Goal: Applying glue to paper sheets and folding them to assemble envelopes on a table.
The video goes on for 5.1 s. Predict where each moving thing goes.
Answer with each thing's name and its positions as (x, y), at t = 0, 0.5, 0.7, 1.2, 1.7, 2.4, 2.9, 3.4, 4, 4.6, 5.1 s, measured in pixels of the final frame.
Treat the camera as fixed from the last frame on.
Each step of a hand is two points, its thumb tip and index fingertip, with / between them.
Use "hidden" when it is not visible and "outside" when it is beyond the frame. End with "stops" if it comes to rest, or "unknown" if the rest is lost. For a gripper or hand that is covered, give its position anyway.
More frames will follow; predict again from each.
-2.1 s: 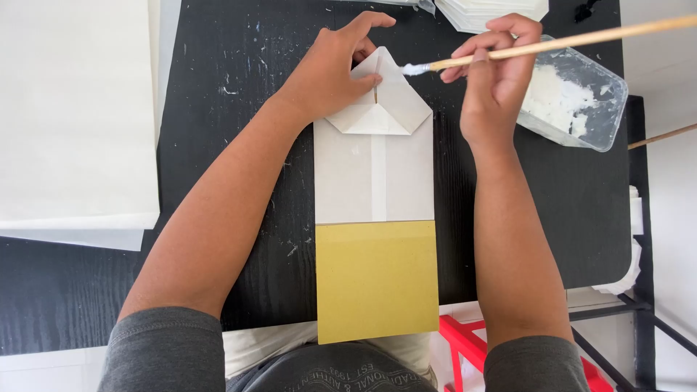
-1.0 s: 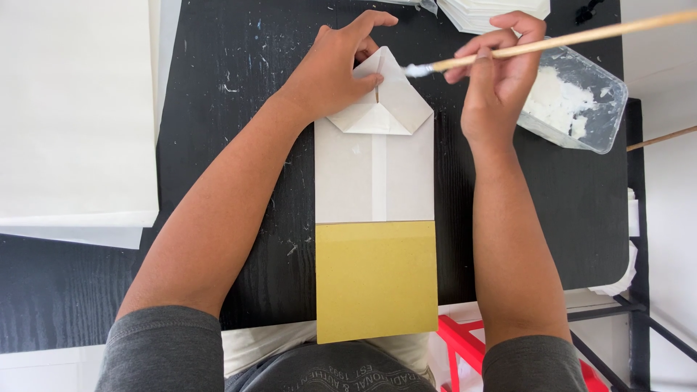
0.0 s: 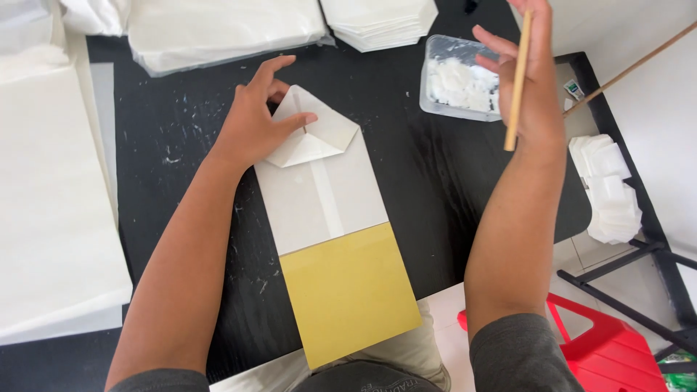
wooden glue brush: (521, 68) (510, 94) (512, 41) (492, 55) (489, 51) (487, 85) stops
left hand: (311, 118)/(293, 60) (315, 121)/(267, 34) (313, 120)/(268, 35) (315, 123)/(270, 38) (311, 121)/(271, 42) (295, 114)/(287, 55) (294, 116)/(287, 59) (283, 111)/(277, 54) (279, 116)/(282, 54) (282, 132)/(292, 67) (293, 151)/(301, 126)
right hand: (511, 46)/outside (547, 32)/(531, 16) (510, 54)/(531, 15) (485, 76)/(504, 48) (484, 74)/(506, 45) (302, 151)/(304, 87) (305, 167)/(317, 109) (310, 159)/(312, 143) stops

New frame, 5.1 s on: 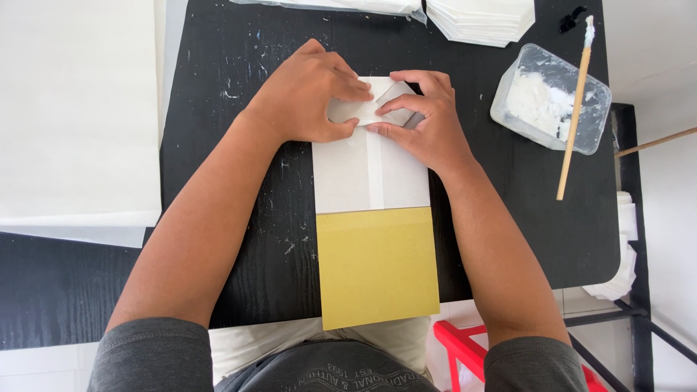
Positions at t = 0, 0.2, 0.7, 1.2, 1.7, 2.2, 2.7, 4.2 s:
yellow cardboard template: (376, 250) (376, 250) (376, 250) (376, 250) (376, 250) (380, 250) (369, 249) (361, 248)
left hand: (356, 121)/(370, 97) (357, 128)/(366, 101) (357, 123)/(337, 78) (362, 133)/(354, 95) (359, 138)/(358, 100) (350, 127)/(348, 104) (365, 142)/(356, 65) (347, 106)/(333, 108)
right hand: (369, 128)/(378, 115) (369, 128)/(382, 115) (369, 127)/(376, 85) (373, 126)/(374, 99) (373, 127)/(376, 103) (372, 127)/(382, 107) (373, 121)/(365, 86) (377, 123)/(382, 100)

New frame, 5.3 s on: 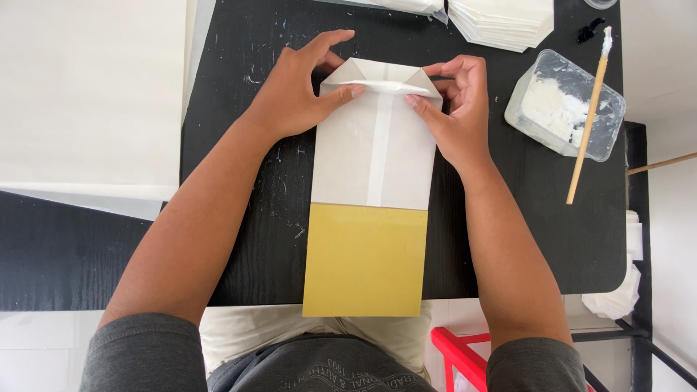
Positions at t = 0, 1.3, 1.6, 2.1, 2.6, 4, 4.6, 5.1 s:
folded white paper envelope: (376, 137) (528, 35) (496, 22) (504, 31) (612, 38) outside outside outside
yellow cardboard template: (366, 242) (334, 44) (291, 23) (251, 21) outside (293, 121) (305, 114) (294, 126)
left hand: (360, 92)/(352, 35) (245, 8)/outside outside outside outside (237, 79)/(224, 125) (251, 85)/(220, 126) (236, 102)/(242, 77)
right hand: (409, 97)/(445, 74) (588, 74)/(580, 75) (535, 57)/(524, 61) (562, 55)/(550, 68) (622, 73)/(622, 60) outside (483, 16)/outside outside

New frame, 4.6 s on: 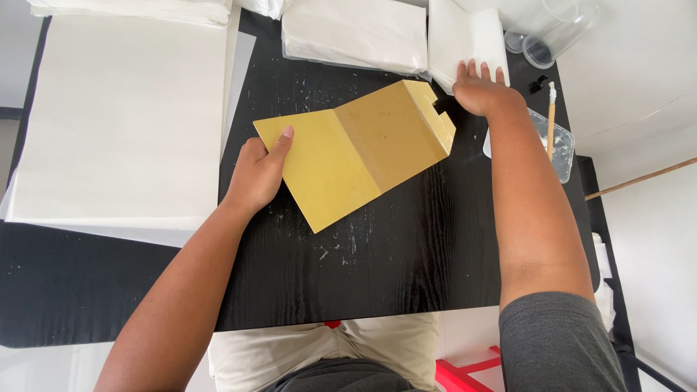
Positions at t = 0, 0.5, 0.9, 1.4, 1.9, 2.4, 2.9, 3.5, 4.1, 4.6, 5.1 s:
yellow cardboard template: (354, 150) (356, 153) (365, 171) (376, 200) stops
thin white paper sheet: (125, 114) (125, 114) (125, 114) (125, 114) (125, 114) (125, 114) (125, 114) (125, 114) (125, 114) (125, 114) (140, 124)
left hand: (290, 131)/(264, 165) (283, 145)/(285, 125) (300, 159)/(297, 150) (291, 134)/(311, 128) (232, 120)/(312, 104) (277, 140)/(367, 141) (283, 143)/(379, 152) (286, 144)/(382, 153) (270, 141)/(373, 149) (328, 152)/(333, 118) (205, 217)/(182, 167)
right hand: (463, 78)/(465, 62) (462, 66)/(473, 29) (447, 94)/(400, 92) (375, 146)/(382, 135) (358, 172)/(355, 134) (373, 155)/(375, 145) (379, 152)/(369, 158) (388, 151)/(377, 163) (364, 165)/(363, 155) (365, 174)/(362, 142) (361, 176)/(362, 153)

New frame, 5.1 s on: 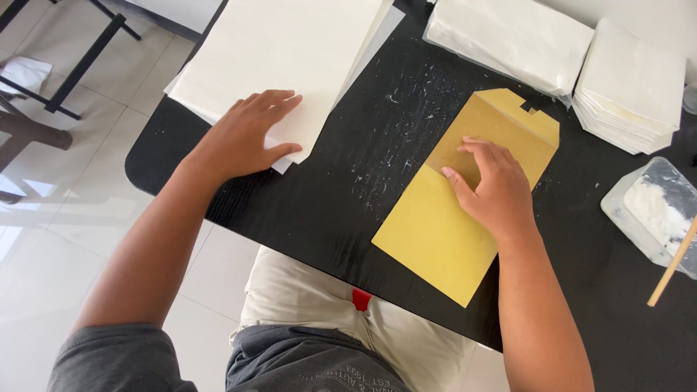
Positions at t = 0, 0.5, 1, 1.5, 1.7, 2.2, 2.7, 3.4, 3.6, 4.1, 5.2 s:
thin white paper sheet: (283, 57) (282, 54) (279, 48) (268, 39) (270, 44) (257, 33) (228, 11) (274, 97) (291, 129) (532, 223) (489, 141)
left hand: (299, 149)/(299, 101) (291, 145)/(288, 104) (284, 106)/(281, 65) (302, 104)/(303, 87) (303, 124)/(304, 114) (297, 120)/(303, 120) (268, 83)/(272, 85) (247, 129)/(259, 135) (241, 181)/(239, 184) (568, 308)/(598, 320) (457, 33)/(446, 50)
right hand: (448, 173)/(459, 152) (452, 165)/(467, 135) (458, 159)/(470, 134) (441, 158)/(451, 134) (404, 125)/(406, 97) (358, 5)/outside outside (422, 67)/(423, 68) (527, 130)/(531, 135) (565, 210)/(590, 190) (586, 159)/(643, 128)

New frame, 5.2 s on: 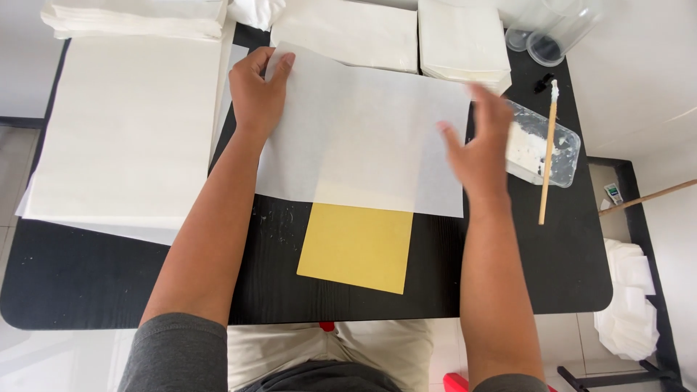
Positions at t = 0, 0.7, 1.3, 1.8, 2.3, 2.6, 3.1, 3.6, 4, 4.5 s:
yellow cardboard template: (359, 226) (359, 226) (342, 221) (258, 135) (348, 174) (347, 167) (350, 187) (353, 197) stops
thin white paper sheet: (365, 136) (368, 132) (373, 128) (375, 142) (425, 195) (415, 188) (411, 166) stops
left hand: (289, 55)/(286, 74) (296, 49)/(324, 54) (296, 46)/(300, 56) (185, 21)/(182, 19) (328, 37)/(339, 29) (320, 57)/(319, 62) (320, 89)/(317, 95) (323, 101)/(319, 110) (327, 105)/(321, 113) (327, 106)/(324, 114)
right hand: (443, 125)/(468, 87) (412, 141)/(428, 108) (407, 143)/(419, 114) (405, 144)/(416, 118) (414, 142)/(422, 111) (409, 141)/(421, 115) (412, 142)/(427, 113) (413, 141)/(425, 111) (414, 139)/(424, 109) (411, 134)/(422, 105)

